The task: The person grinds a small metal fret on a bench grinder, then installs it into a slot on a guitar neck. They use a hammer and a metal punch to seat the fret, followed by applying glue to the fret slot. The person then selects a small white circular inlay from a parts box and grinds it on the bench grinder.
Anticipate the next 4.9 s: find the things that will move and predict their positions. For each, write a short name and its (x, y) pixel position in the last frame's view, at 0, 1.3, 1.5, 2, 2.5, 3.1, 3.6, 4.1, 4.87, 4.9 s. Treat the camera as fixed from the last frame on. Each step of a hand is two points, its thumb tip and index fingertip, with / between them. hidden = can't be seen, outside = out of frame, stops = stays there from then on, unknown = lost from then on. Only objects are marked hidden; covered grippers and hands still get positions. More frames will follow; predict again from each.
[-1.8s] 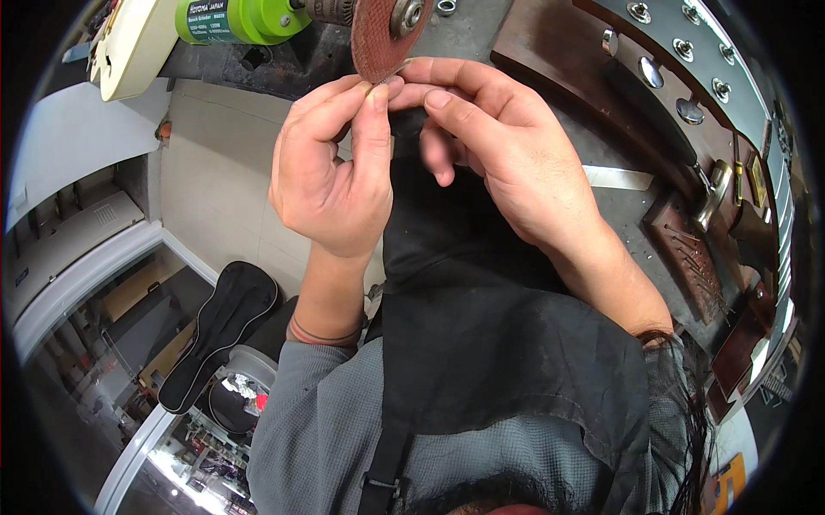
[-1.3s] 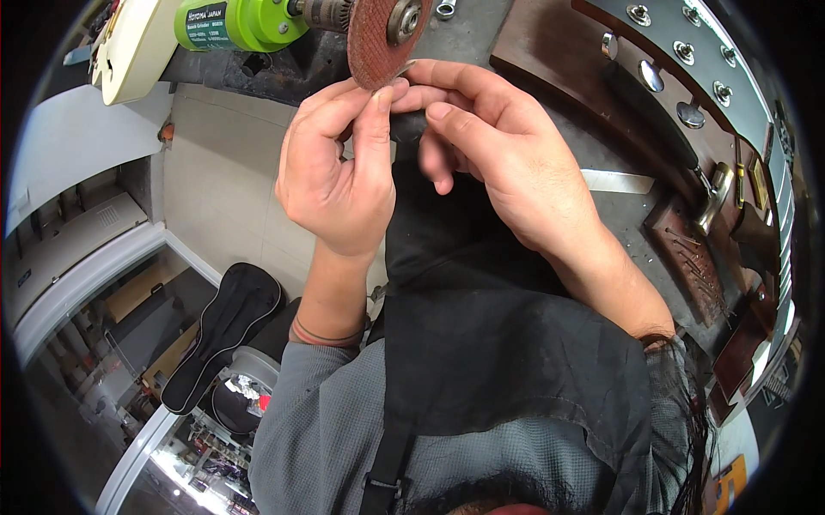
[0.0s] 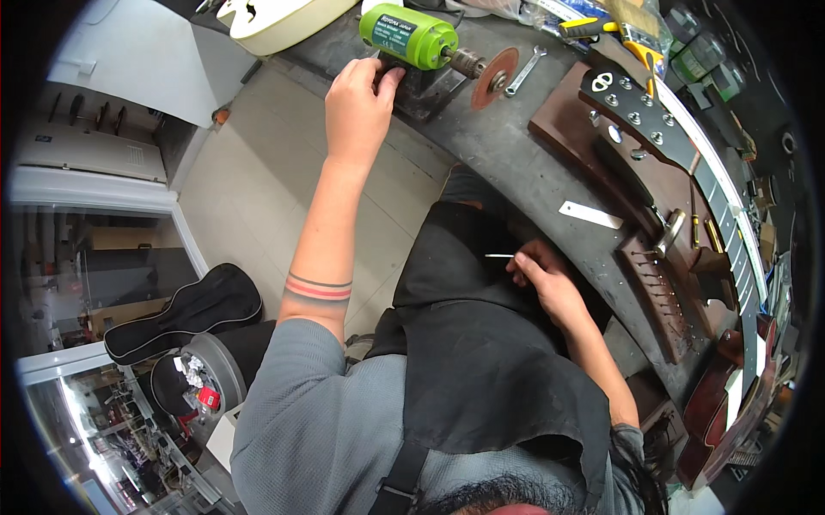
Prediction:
small metal fret wire: (501, 256) (521, 255) (521, 255) (521, 255) (518, 257) (505, 268) (497, 287) (410, 171) (450, 113) (456, 116)
left hand: (400, 73)/(386, 71) (390, 79)/(388, 67) (389, 79)/(386, 66) (389, 81)/(393, 73) (389, 79)/(395, 72) (457, 221)/(462, 208) (487, 290)/(491, 290) (397, 176)/(391, 168) (435, 125)/(434, 108) (442, 128)/(441, 110)
right hand: (520, 255)/(518, 263) (536, 262)/(531, 268) (536, 262)/(530, 268) (536, 262)/(530, 266) (534, 263)/(529, 268) (527, 261)/(517, 270) (510, 275)/(498, 283) (490, 264)/(501, 263) (443, 227)/(448, 224) (437, 222)/(441, 217)

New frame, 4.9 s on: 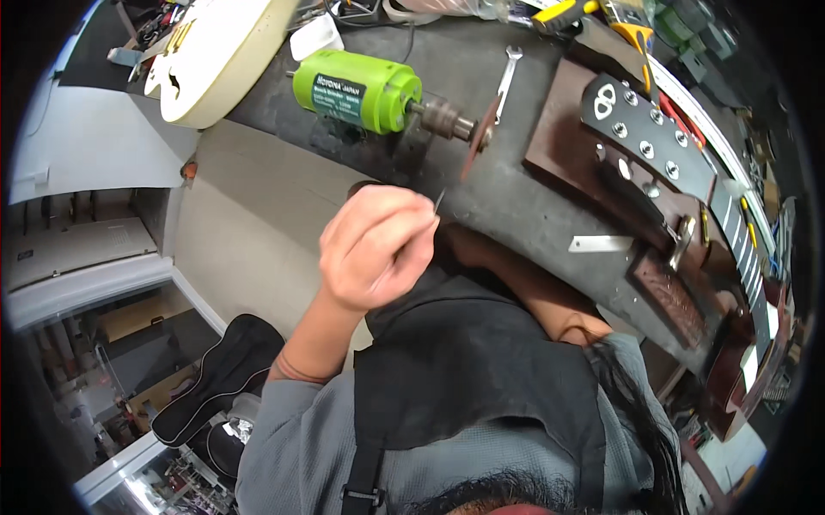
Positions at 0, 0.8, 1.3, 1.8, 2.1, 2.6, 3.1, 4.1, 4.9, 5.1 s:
small metal fret wire: (440, 202) (446, 200) (444, 196) (447, 193) (447, 194) (451, 220) (445, 212) (440, 195) stops
left hand: (426, 214)/(421, 209) (429, 209)/(432, 201) (434, 205)/(429, 194) (435, 208)/(429, 197) (435, 208)/(429, 200) (430, 233)/(430, 226) (426, 226)/(425, 228) (435, 205)/(436, 206) stops
right hand: (437, 250)/(439, 241) (478, 215)/(446, 192) (481, 210)/(450, 182) (480, 214)/(454, 179) (483, 212)/(455, 180) (481, 199)/(462, 211) (478, 198)/(451, 205) (475, 222)/(439, 203) stops

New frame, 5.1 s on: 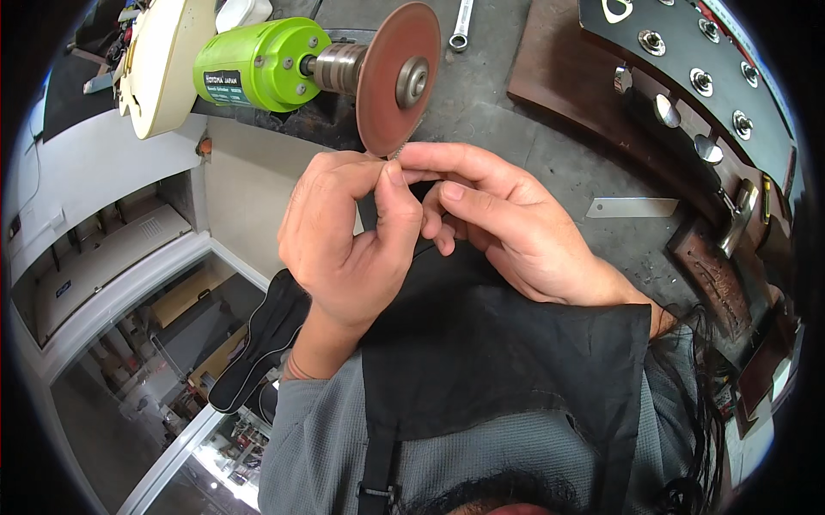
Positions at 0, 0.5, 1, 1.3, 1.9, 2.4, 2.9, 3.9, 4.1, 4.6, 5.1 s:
small metal fret wire: (394, 153) (392, 154) (394, 154) (395, 154) (391, 158) (391, 159) (389, 161) (422, 216) (422, 217) (420, 204) (425, 204)
left hand: (387, 165)/(388, 171) (391, 168)/(385, 177) (390, 172)/(382, 182) (389, 173)/(381, 183) (382, 179)/(379, 185) (382, 177)/(378, 186) (380, 178)/(376, 185) (398, 234)/(390, 234) (398, 234)/(388, 233) (385, 228)/(382, 223) (391, 220)/(380, 215)
right hand: (447, 187)/(399, 161) (445, 190)/(397, 165) (442, 192)/(394, 168) (444, 192)/(395, 167) (441, 197)/(390, 171) (440, 199)/(390, 172) (442, 200)/(389, 174) (467, 176)/(440, 187) (465, 179)/(437, 185) (465, 169)/(443, 179) (470, 170)/(467, 193)

